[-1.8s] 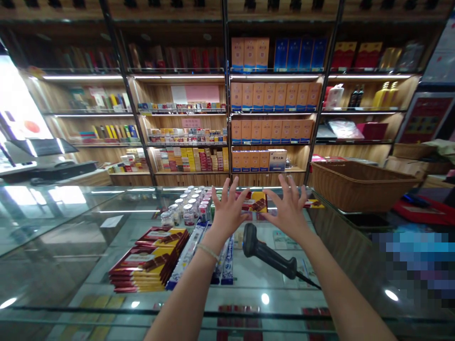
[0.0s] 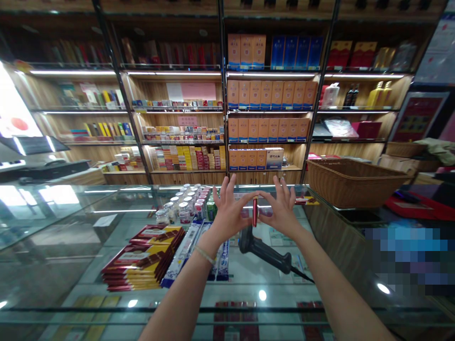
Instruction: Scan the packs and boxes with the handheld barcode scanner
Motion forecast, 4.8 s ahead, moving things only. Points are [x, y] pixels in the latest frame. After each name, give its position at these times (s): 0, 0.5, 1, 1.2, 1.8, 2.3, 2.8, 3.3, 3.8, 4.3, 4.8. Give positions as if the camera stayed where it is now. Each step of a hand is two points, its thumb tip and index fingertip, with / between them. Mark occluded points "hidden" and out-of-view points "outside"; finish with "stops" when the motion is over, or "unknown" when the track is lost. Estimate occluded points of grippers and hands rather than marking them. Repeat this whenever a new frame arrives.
red and yellow chocolate bar: [255, 211] [251, 201] [253, 202] [252, 202] [250, 202] [244, 200] [243, 199] stops
black handheld barcode scanner: [262, 250] [262, 250] [262, 250] [262, 250] [262, 250] [262, 250] [262, 250] [259, 246] [276, 206] [271, 215] [265, 222]
left hand: [256, 217]/[254, 195] [251, 217]/[243, 188] [247, 217]/[244, 187] [246, 217]/[244, 189] [244, 214]/[242, 194] [241, 211]/[238, 192] [238, 210]/[236, 191] stops
right hand: [259, 212]/[258, 194] [261, 211]/[263, 192] [264, 210]/[265, 194] [262, 211]/[264, 194] [260, 213]/[262, 194] [258, 210]/[258, 188] [253, 253]/[258, 216] [249, 254]/[257, 238] [271, 213]/[273, 208] [268, 227]/[269, 217] [266, 235]/[266, 220]

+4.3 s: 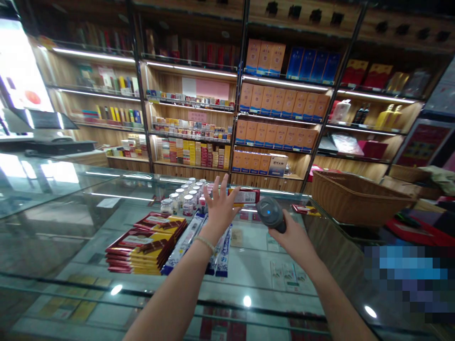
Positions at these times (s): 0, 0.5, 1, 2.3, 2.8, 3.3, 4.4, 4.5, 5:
red and yellow chocolate bar: [245, 197] [245, 199] [244, 197] [244, 197] [246, 197] [249, 199] [255, 197] stops
black handheld barcode scanner: [275, 218] [268, 224] [270, 220] [258, 239] [262, 244] stops
left hand: [239, 208]/[239, 189] [238, 209]/[239, 190] [240, 209]/[240, 189] [239, 208]/[240, 188] [240, 208]/[241, 188] [244, 210]/[244, 189] [252, 204]/[250, 197] [254, 205]/[251, 198] [260, 210]/[254, 201]
right hand: [271, 228]/[272, 219] [268, 237]/[268, 222] [269, 232]/[272, 221] [257, 247]/[258, 236] [266, 218]/[267, 204] [263, 212]/[267, 190] [261, 210]/[269, 194] [260, 211]/[267, 195] [257, 211]/[261, 195]

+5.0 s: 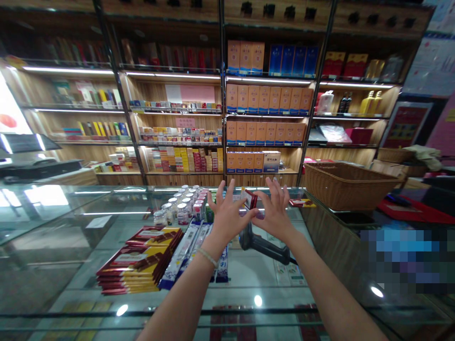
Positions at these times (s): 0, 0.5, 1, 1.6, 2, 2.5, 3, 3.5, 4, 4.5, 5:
red and yellow chocolate bar: [250, 200] [249, 204] [253, 202] [252, 199] [253, 199] [251, 199] [250, 196] [266, 187] [298, 191] [303, 187] [302, 188]
left hand: [255, 210]/[248, 202] [249, 209]/[249, 209] [242, 203]/[243, 205] [238, 201]/[238, 198] [243, 212]/[239, 185] [239, 211]/[236, 189] [240, 207]/[235, 190] [259, 198]/[252, 181] [290, 202]/[281, 185] [298, 193]/[287, 183] [298, 193]/[289, 184]
right hand: [252, 212]/[255, 196] [249, 212]/[249, 196] [255, 212]/[262, 190] [266, 207]/[267, 193] [267, 206]/[268, 192] [267, 206]/[269, 189] [266, 203]/[267, 193] [283, 194]/[283, 183] [315, 199]/[314, 189] [319, 192]/[318, 185] [318, 192]/[316, 188]

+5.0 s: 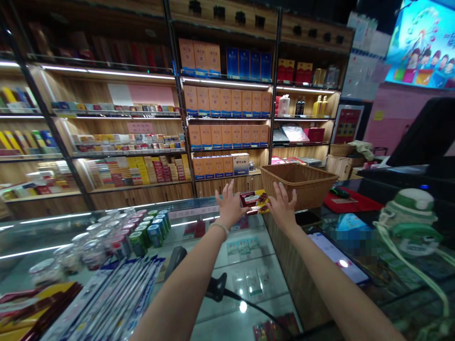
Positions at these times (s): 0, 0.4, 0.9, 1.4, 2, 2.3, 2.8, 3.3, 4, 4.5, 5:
red and yellow chocolate bar: [254, 200] [256, 200] [257, 203] [255, 204] [256, 206] [255, 206] [256, 215] stops
left hand: [250, 207]/[241, 196] [253, 208]/[244, 198] [255, 208]/[246, 200] [253, 210]/[243, 204] [253, 211]/[244, 205] [253, 212]/[244, 199] [253, 215]/[246, 197] [248, 208]/[242, 189] [204, 212]/[198, 188] [160, 239]/[155, 211] [107, 264]/[103, 232]
right hand: [269, 202]/[268, 198] [271, 204]/[270, 201] [270, 210]/[269, 204] [267, 212]/[268, 207] [267, 212]/[267, 206] [266, 212]/[267, 204] [264, 214]/[261, 200] [257, 210]/[255, 194] [219, 213]/[221, 194] [182, 239]/[186, 215] [147, 264]/[162, 232]

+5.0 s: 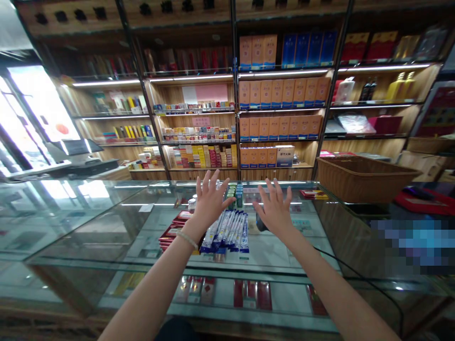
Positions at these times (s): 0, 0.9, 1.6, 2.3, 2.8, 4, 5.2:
red and yellow chocolate bar: [173, 234] [173, 234] [173, 234] [173, 234] [183, 238] [188, 228] [253, 198]
left hand: [233, 197]/[228, 181] [180, 213]/[177, 198] [172, 238]/[177, 217] [170, 244]/[176, 224] [166, 252]/[173, 230] [176, 242]/[175, 218] [242, 209]/[241, 189]
right hand: [255, 202]/[259, 187] [211, 221]/[215, 206] [194, 238]/[203, 218] [189, 246]/[202, 226] [190, 247]/[201, 227] [202, 237]/[207, 216] [265, 208]/[268, 191]

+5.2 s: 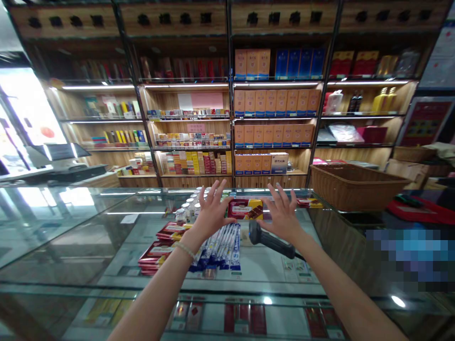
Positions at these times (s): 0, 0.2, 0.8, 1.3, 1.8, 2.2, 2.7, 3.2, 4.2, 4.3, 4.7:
red and yellow chocolate bar: [245, 209] [252, 205] [260, 195] [261, 201] [258, 205] [261, 203] [265, 207] [263, 202] [259, 203] [258, 203] [252, 200]
left hand: [234, 221]/[233, 199] [241, 215]/[239, 196] [250, 206]/[248, 186] [255, 214]/[256, 191] [258, 213]/[257, 197] [257, 211]/[255, 193] [265, 218]/[261, 198] [258, 217]/[251, 189] [253, 215]/[252, 196] [252, 214]/[250, 195] [246, 210]/[246, 192]
right hand: [258, 219]/[262, 201] [264, 216]/[268, 198] [271, 204]/[275, 189] [268, 209]/[273, 193] [263, 215]/[264, 195] [273, 209]/[273, 189] [270, 213]/[270, 197] [273, 212]/[276, 196] [269, 213]/[271, 196] [269, 211]/[269, 194] [263, 231]/[268, 206]

